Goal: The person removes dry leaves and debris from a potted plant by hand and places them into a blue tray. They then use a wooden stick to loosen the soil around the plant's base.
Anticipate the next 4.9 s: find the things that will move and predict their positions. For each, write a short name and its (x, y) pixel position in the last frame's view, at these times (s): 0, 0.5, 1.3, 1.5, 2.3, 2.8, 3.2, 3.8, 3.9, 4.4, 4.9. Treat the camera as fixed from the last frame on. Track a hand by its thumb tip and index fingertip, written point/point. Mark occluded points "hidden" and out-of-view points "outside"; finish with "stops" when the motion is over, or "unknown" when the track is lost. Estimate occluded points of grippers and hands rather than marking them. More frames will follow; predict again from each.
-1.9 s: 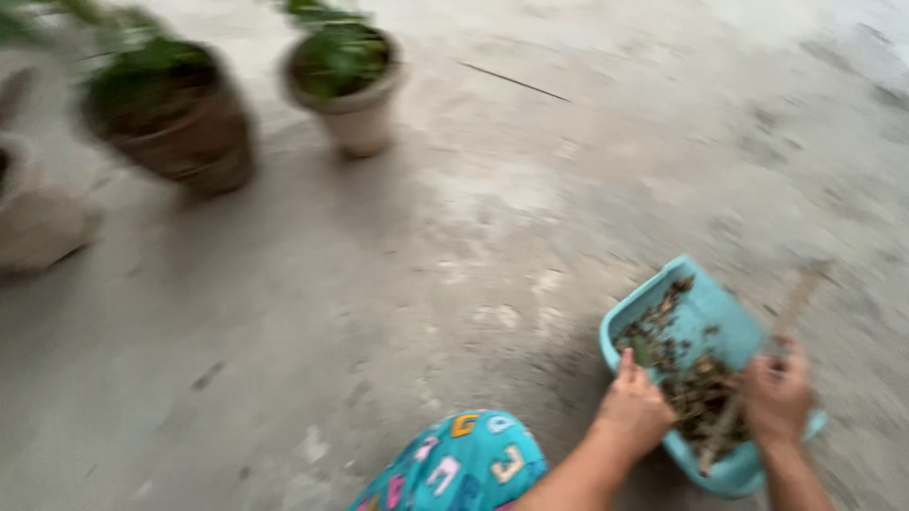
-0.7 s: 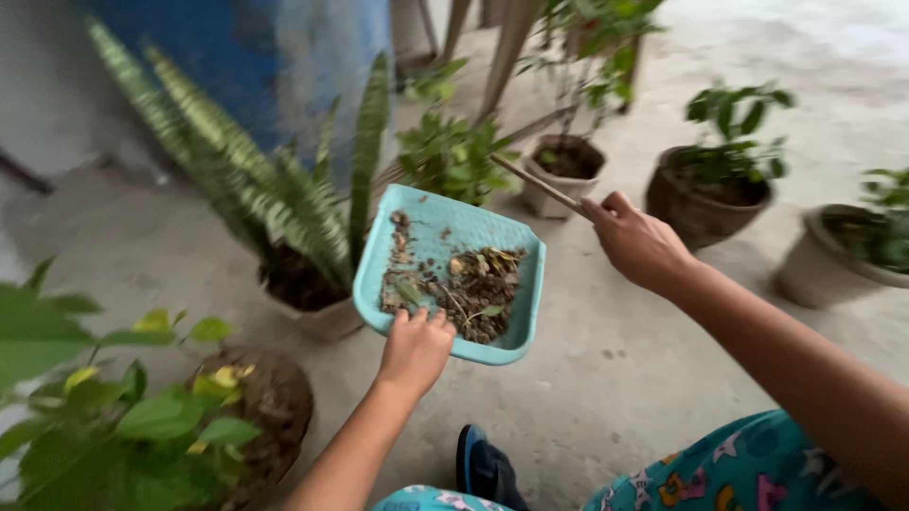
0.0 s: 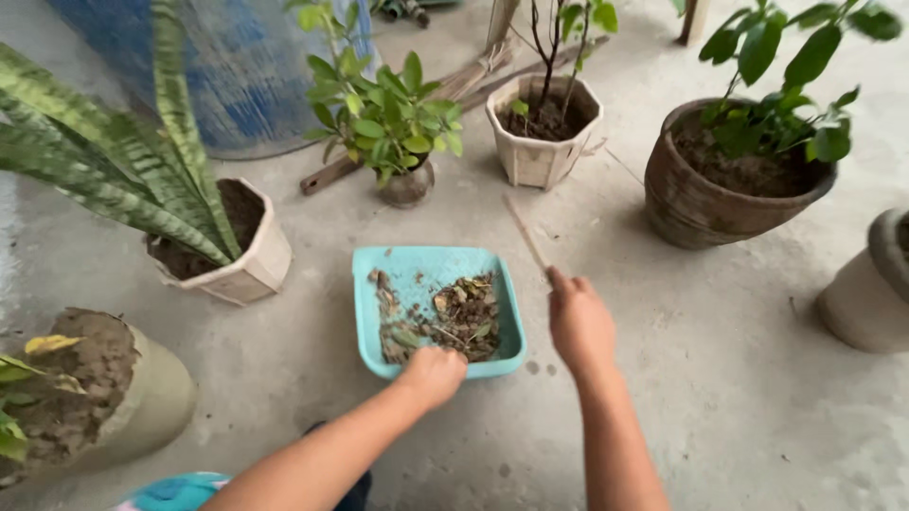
blue plastic tray: (438, 311) (493, 348) stops
wooden stick: (560, 287) (546, 323) outside outside outside (555, 414) (539, 413) (504, 460) stops
leafy plant in round beige pot: (88, 395) (88, 395) (88, 395) (88, 395) (88, 395) (88, 395) (88, 395) (88, 395) (88, 395) (157, 392) (145, 390)
left hand: (451, 372)/(450, 373) (425, 409)/(419, 346) outside outside outside/(348, 487) outside outside outside outside outside outside
right hand: (557, 295)/(552, 271) (540, 341)/(522, 318) (605, 462)/(587, 446) outside/(583, 510) (570, 420)/(538, 401) (547, 376)/(518, 354) (545, 374)/(519, 353) (187, 371)/(223, 347) (181, 354)/(216, 338) (209, 332)/(219, 337) (212, 352)/(230, 366)

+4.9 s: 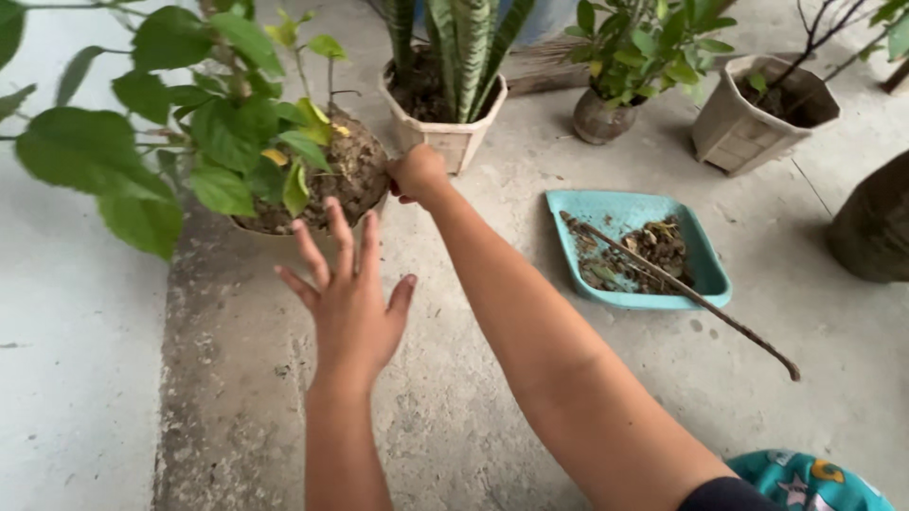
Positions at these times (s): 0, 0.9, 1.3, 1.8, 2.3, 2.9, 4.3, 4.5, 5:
leafy plant in round beige pot: (310, 177) (308, 175) (315, 186) (324, 176) (347, 183) (386, 198) (418, 243) (446, 252) (452, 258)
left hand: (414, 277)/(372, 213) (404, 272)/(358, 211) (401, 279)/(355, 213) (417, 285)/(361, 235) (420, 281)/(365, 227) (401, 277)/(341, 231) (363, 289)/(337, 275) (351, 265)/(350, 248) (429, 298)/(372, 290)
right hand: (385, 165)/(394, 184) (381, 187)/(390, 190) (379, 209)/(371, 243) (393, 120)/(402, 122) (396, 128)/(394, 131) (452, 200)/(474, 187) (461, 183)/(459, 182) (516, 231)/(517, 219) (520, 214)/(534, 179)

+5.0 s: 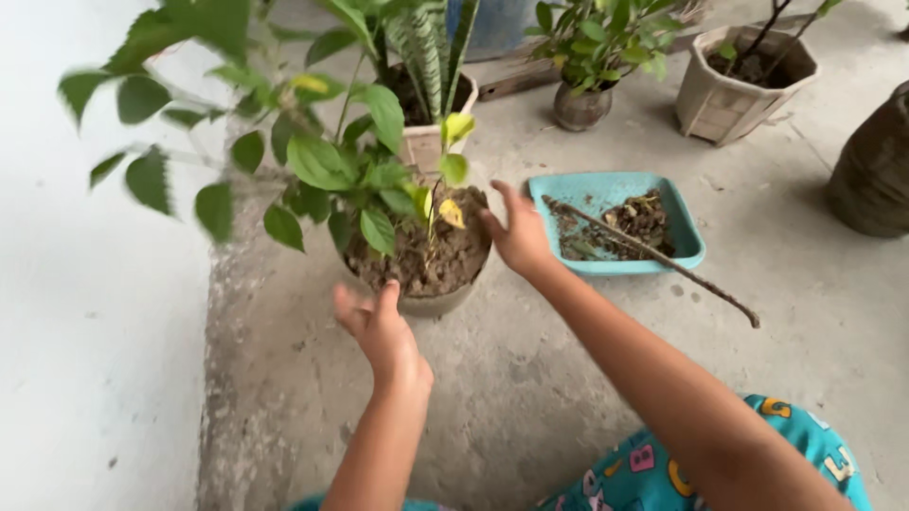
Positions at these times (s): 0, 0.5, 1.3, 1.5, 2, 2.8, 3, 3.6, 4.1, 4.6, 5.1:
blue plastic tray: (616, 221) (616, 221) (616, 221) (616, 221) (616, 221) (568, 272) (564, 273) stops
left hand: (392, 287)/(351, 284) (429, 312)/(446, 255) (452, 280)/(458, 261) (449, 273)/(451, 263) (428, 285)/(410, 265) (413, 260)/(411, 255) (384, 254)/(386, 248) (431, 273)/(421, 263) (429, 269)/(419, 267) (407, 263)/(410, 264) (487, 280)/(489, 278)
right hand: (484, 215)/(495, 183) (449, 242)/(440, 218) (477, 286)/(481, 276) (564, 231)/(549, 230) (573, 248)/(572, 224) (558, 337)/(551, 333) (551, 322)/(537, 314) (545, 283)/(539, 280) (533, 277)/(532, 248) (524, 276)/(520, 251) (494, 291)/(487, 272)

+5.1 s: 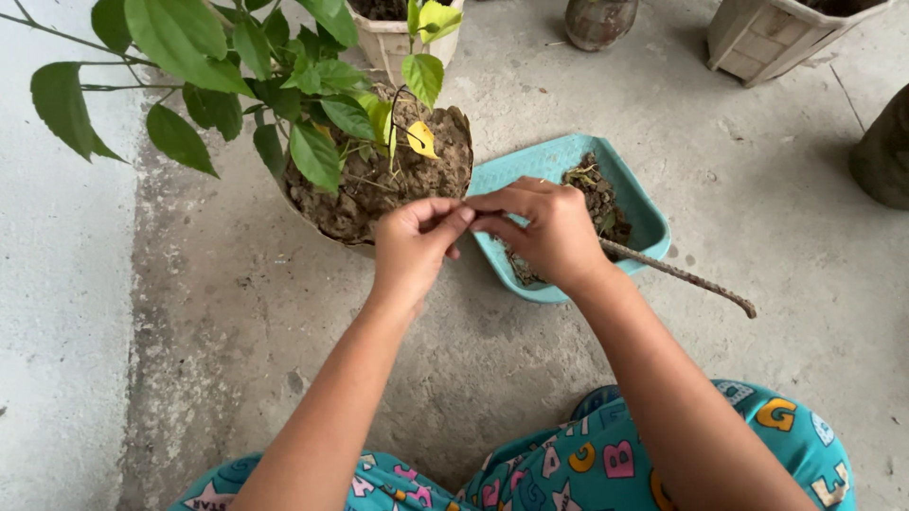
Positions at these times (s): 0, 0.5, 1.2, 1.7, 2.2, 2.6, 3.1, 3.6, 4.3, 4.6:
bright yellow leaf: (420, 139) (420, 139) (420, 139) (428, 132) (488, 88) (544, 194) (514, 242) stops
left hand: (471, 210)/(474, 207) (446, 214)/(453, 193) (438, 213)/(434, 187) (442, 219)/(436, 192) (443, 219)/(437, 191) (445, 222)/(440, 193) (429, 199)/(428, 200) (321, 161)/(317, 141) (333, 170)/(310, 135) (314, 150)/(307, 139)
right hand: (477, 225)/(470, 201) (567, 185)/(545, 166) (456, 208)/(424, 151) (454, 201)/(435, 144) (489, 152)/(491, 86) (544, 152)/(550, 161) (549, 144)/(560, 147) (493, 176)/(490, 163) (495, 182)/(488, 167) (499, 183)/(493, 167)

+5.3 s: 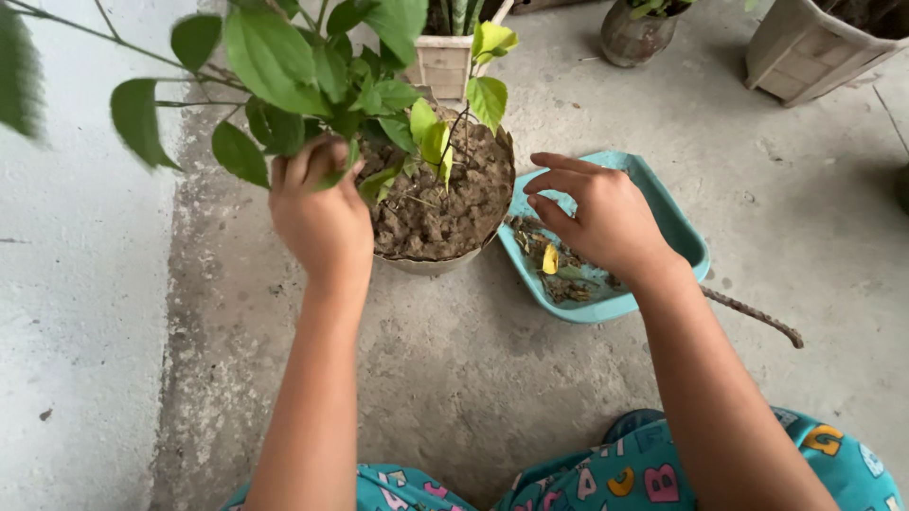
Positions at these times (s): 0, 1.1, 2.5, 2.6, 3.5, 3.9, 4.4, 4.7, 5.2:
left hand: (346, 157)/(343, 152) (503, 218)/(492, 209) (400, 204)/(398, 192) (402, 205)/(400, 193) (411, 205)/(411, 210) (412, 215)/(389, 219) (406, 212)/(381, 216) (302, 157)/(296, 155) (333, 157)/(297, 177)
right hand: (541, 207)/(534, 191) (524, 218)/(530, 200) (531, 227)/(526, 227) (547, 216)/(538, 204) (517, 223)/(504, 189) (520, 228)/(506, 193) (542, 254)/(535, 226) (553, 213)/(543, 171) (459, 105)/(449, 73)

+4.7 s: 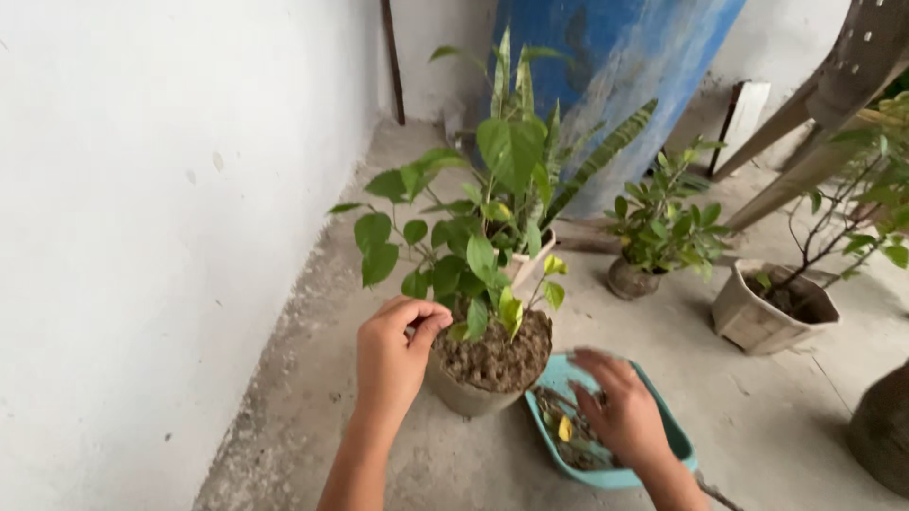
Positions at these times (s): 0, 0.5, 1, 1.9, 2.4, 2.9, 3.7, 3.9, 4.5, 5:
left hand: (446, 314)/(441, 312) (461, 317)/(437, 324) (463, 314)/(444, 315) (477, 320)/(464, 319) (517, 345)/(493, 348) (561, 354)/(572, 348) (488, 302)/(492, 303) (510, 332)/(510, 330) (551, 406)/(550, 366) (450, 351)/(448, 345)
right hand: (578, 388)/(574, 357) (530, 305)/(529, 287) (562, 274)/(557, 270) (530, 305)/(526, 305) (587, 345)/(584, 338) (603, 377)/(602, 347) (588, 366)/(581, 347) (581, 370)/(577, 349) (555, 411)/(554, 402) (595, 375)/(597, 348)

